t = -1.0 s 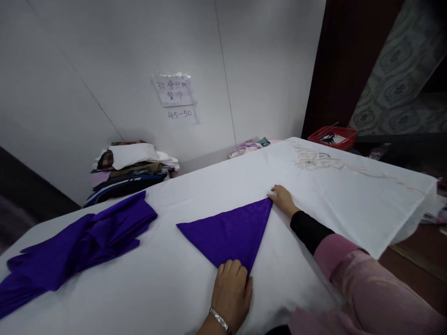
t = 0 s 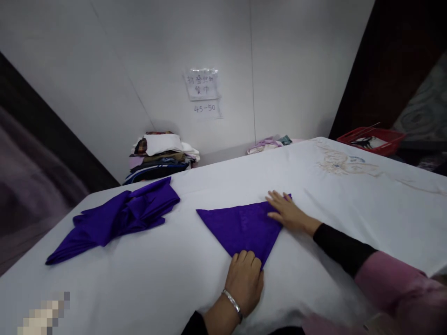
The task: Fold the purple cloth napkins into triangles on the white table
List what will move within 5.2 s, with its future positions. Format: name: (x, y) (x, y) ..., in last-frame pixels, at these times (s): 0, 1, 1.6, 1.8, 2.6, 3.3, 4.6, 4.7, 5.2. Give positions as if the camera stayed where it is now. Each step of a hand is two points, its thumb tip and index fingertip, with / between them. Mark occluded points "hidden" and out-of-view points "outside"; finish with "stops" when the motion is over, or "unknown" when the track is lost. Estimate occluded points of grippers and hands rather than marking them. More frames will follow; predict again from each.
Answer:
purple triangular folded napkin: (246, 226) (252, 230) (251, 231) (250, 229) (240, 219) (236, 218) (241, 224) stops
left hand: (260, 273)/(260, 273) (216, 210)/(208, 202) (192, 208)/(191, 213) (207, 219)/(200, 216) (206, 210)/(197, 204) (235, 255)/(237, 260) (233, 268)/(233, 272) (233, 261)/(229, 263) (223, 218)/(215, 208)
right hand: (269, 216)/(265, 200) (253, 264)/(242, 239) (254, 263)/(242, 239) (253, 263)/(242, 238) (235, 250)/(231, 229) (282, 199)/(275, 198) (291, 208)/(283, 206) (292, 209)/(282, 205) (230, 248)/(223, 228)

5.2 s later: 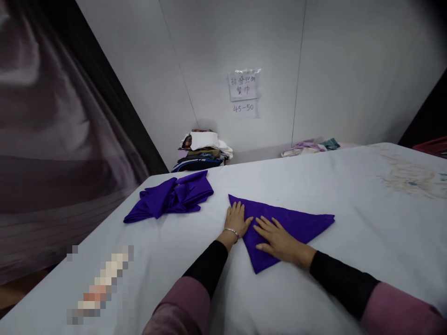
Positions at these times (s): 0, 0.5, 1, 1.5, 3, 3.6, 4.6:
left hand: (252, 217)/(245, 205) (239, 198)/(233, 191) (229, 192)/(228, 192) (231, 190)/(231, 190) (265, 266)/(268, 269) (252, 265)/(259, 268) (260, 268)/(257, 244)

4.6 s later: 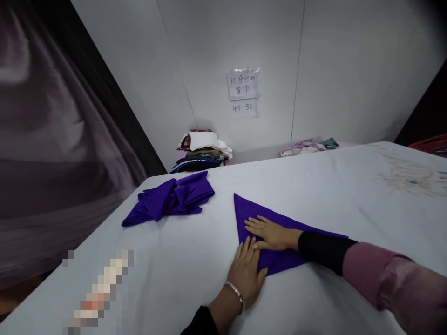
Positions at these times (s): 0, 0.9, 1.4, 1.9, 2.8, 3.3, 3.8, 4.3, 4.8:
purple triangular folded napkin: (274, 237) (274, 237) (274, 237) (274, 237) (265, 227) (260, 218) stops
left hand: (265, 270)/(261, 245) (264, 273)/(261, 245) (264, 268)/(260, 244) (265, 265)/(260, 243) (234, 206)/(232, 205) (249, 220)/(245, 208) (285, 257)/(276, 231) (286, 257)/(275, 231) (291, 261)/(277, 232)
right hand: (254, 248)/(244, 226) (233, 213)/(233, 199) (249, 238)/(245, 218) (343, 222)/(339, 214) (326, 223)/(325, 223) (300, 200)/(297, 188) (281, 236)/(275, 214) (302, 203)/(304, 191) (280, 223)/(277, 208)

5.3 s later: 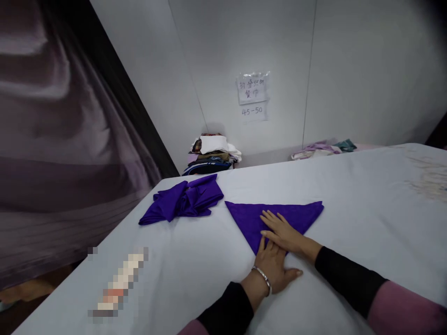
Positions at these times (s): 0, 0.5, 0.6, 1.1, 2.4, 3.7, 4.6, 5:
left hand: (304, 274)/(292, 239) (252, 224)/(246, 213) (248, 217)/(242, 207) (228, 199)/(229, 198) unknown

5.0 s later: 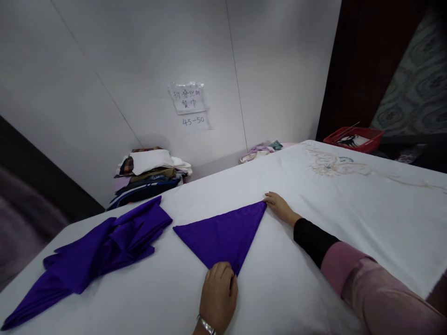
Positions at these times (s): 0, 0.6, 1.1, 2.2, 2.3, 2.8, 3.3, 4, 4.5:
left hand: (231, 276)/(235, 281) (232, 278)/(239, 271) (229, 279)/(239, 272) (229, 274)/(233, 270) (219, 261)/(220, 251) (193, 227)/(185, 220) (198, 233)/(194, 227) (232, 283)/(234, 283) (217, 296)/(222, 299)
right hand: (267, 201)/(262, 201) (239, 256)/(233, 231) (255, 222)/(254, 208) (232, 271)/(223, 248) (232, 271)/(223, 249) (233, 270)/(222, 249) (232, 270)/(222, 248) (263, 222)/(250, 216) (271, 234)/(262, 235)

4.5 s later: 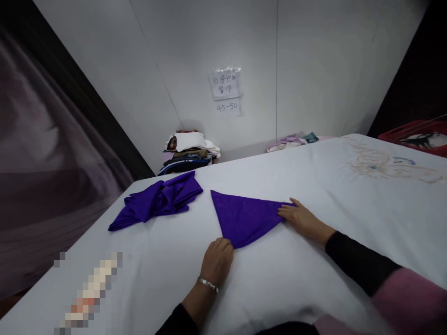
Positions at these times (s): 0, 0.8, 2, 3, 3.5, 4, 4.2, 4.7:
purple triangular folded napkin: (244, 216) (248, 227) stops
left hand: (230, 249)/(234, 253) (242, 244)/(241, 227) (246, 244)/(241, 228) (248, 246)/(241, 229) (248, 246)/(241, 229) (247, 245)/(241, 229) (247, 245)/(241, 230) (243, 244)/(239, 228)
right hand: (285, 217)/(276, 216) (241, 251)/(239, 228) (213, 230)/(214, 213) (221, 185)/(224, 180) (215, 210)/(215, 198) (219, 204)/(220, 193) (223, 233)/(219, 218) (227, 188)/(224, 185)

